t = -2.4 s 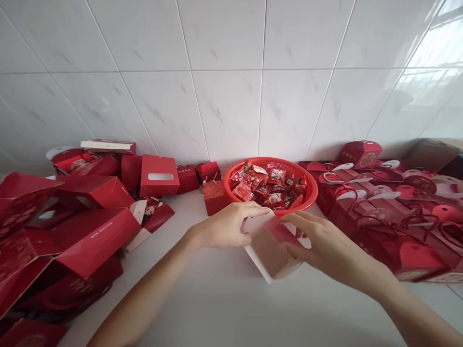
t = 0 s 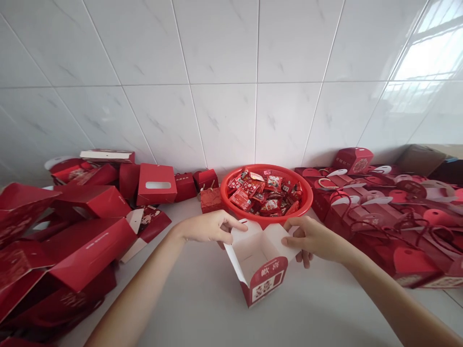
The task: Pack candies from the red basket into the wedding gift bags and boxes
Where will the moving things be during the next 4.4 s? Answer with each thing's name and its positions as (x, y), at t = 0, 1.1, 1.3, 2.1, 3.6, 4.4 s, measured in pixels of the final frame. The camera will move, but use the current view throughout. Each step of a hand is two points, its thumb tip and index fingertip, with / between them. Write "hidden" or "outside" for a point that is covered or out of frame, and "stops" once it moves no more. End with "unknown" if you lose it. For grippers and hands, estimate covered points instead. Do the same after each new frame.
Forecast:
red gift box with white label: (260, 265) (259, 255) stops
left hand: (232, 243)/(250, 229) (268, 229)/(275, 204) (273, 223)/(284, 197) (263, 187)/(265, 169) (263, 198)/(271, 184) (262, 219)/(272, 201)
right hand: (281, 240)/(287, 237) (275, 185)/(275, 185) (277, 181)/(277, 182) (275, 179)/(277, 180) (284, 170)/(285, 176) (286, 176)/(285, 174)

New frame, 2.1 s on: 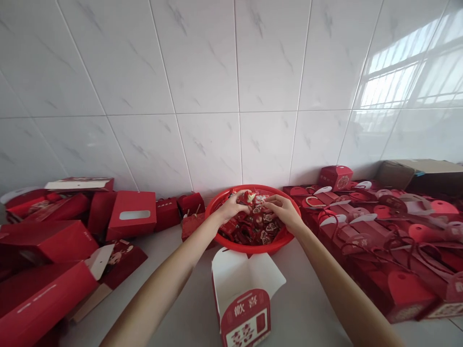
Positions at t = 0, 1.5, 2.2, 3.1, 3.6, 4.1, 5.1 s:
handful of wrapped candies: (265, 204) (266, 198) (266, 199) (266, 199) (266, 197) (251, 208) (255, 213)
left hand: (251, 211)/(253, 191) (252, 222)/(260, 207) (253, 247)/(263, 225) (258, 245)/(266, 229) (249, 223)/(257, 215) (245, 210)/(252, 205) (250, 217)/(254, 201)
right hand: (262, 202)/(265, 203) (271, 192)/(272, 198) (274, 198)/(273, 196) (272, 198)/(272, 197) (272, 198)/(273, 195) (254, 210)/(253, 200) (256, 210)/(263, 209)

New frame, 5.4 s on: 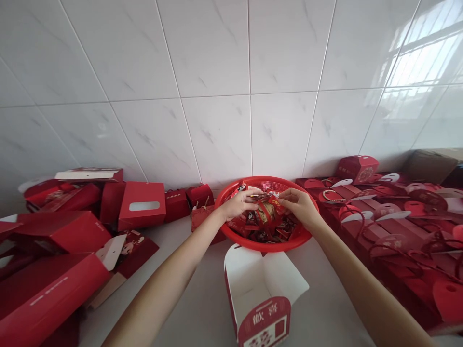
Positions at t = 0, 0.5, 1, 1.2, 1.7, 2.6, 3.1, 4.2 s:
handful of wrapped candies: (268, 207) (265, 208) (268, 212) (270, 212) (272, 208) (279, 202) (281, 202) (289, 198)
left hand: (261, 210)/(267, 195) (260, 208)/(268, 195) (266, 219)/(272, 208) (268, 220)/(271, 215) (272, 212)/(263, 217) (263, 209)/(266, 200) (256, 215)/(265, 214) (273, 203)/(278, 205)
right hand: (274, 199)/(280, 199) (268, 205)/(269, 199) (270, 201)/(272, 205) (270, 199)/(279, 208) (273, 200)/(278, 207) (279, 193)/(285, 197) (279, 192)/(282, 194) (283, 183)/(286, 193)

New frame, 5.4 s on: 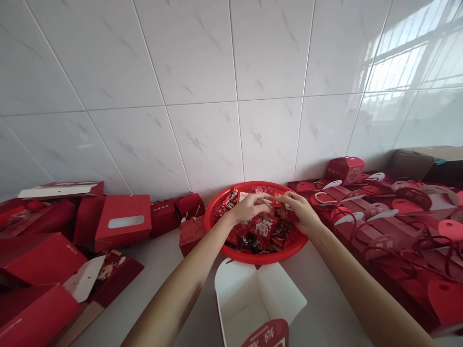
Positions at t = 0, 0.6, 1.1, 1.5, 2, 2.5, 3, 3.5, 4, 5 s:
handful of wrapped candies: (283, 206) (279, 208) (280, 208) (278, 208) (279, 209) (289, 206) (287, 204) (288, 205) (285, 207) (272, 207)
left hand: (270, 211)/(278, 204) (258, 251)/(263, 247) (271, 217)/(268, 217) (272, 200)/(266, 203) (265, 191)/(267, 197) (270, 238)/(267, 233) (247, 215)/(254, 216) (255, 232)/(257, 224) (257, 235)/(257, 228) (258, 207)/(257, 191)
right hand: (274, 197)/(286, 201) (272, 204)/(280, 201) (273, 199)/(281, 197) (271, 204)/(276, 202) (270, 204)/(276, 199) (281, 193)/(291, 194) (281, 194)/(288, 195) (281, 195)/(287, 195) (280, 196)/(285, 195) (271, 200)/(274, 197)

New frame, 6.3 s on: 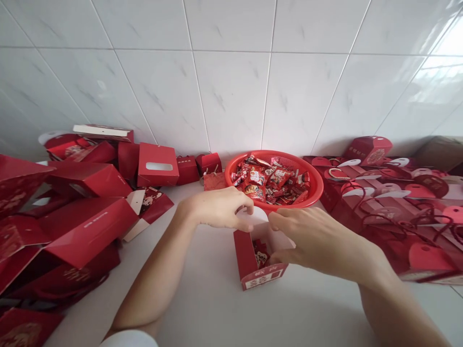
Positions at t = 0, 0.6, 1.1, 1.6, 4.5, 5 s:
red gift box with white label: (259, 255) (258, 262) (261, 270) (264, 273) hidden hidden
left hand: (253, 228)/(248, 222) (255, 233)/(246, 229) (256, 270)/(249, 259) (257, 274)/(256, 259) (255, 179)/(259, 179) (203, 162)/(208, 154)
right hand: (277, 250)/(281, 242) (259, 276)/(282, 267) (272, 259)/(281, 259) (269, 281)/(280, 263) unknown

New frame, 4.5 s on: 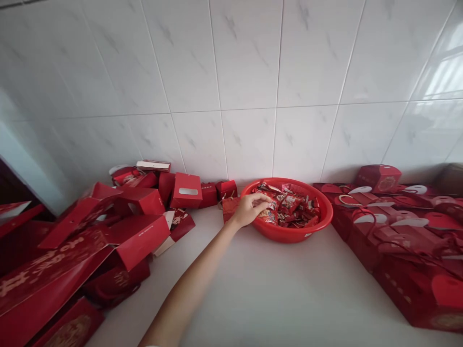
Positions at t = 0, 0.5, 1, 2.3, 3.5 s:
small dark red gift box with rounded flaps: (227, 189) (229, 189) (248, 177) (276, 267) (274, 280)
left hand: (268, 203)/(271, 203) (223, 188)/(228, 182) (228, 169)/(233, 173) (283, 266)/(282, 267) (266, 312)/(277, 267)

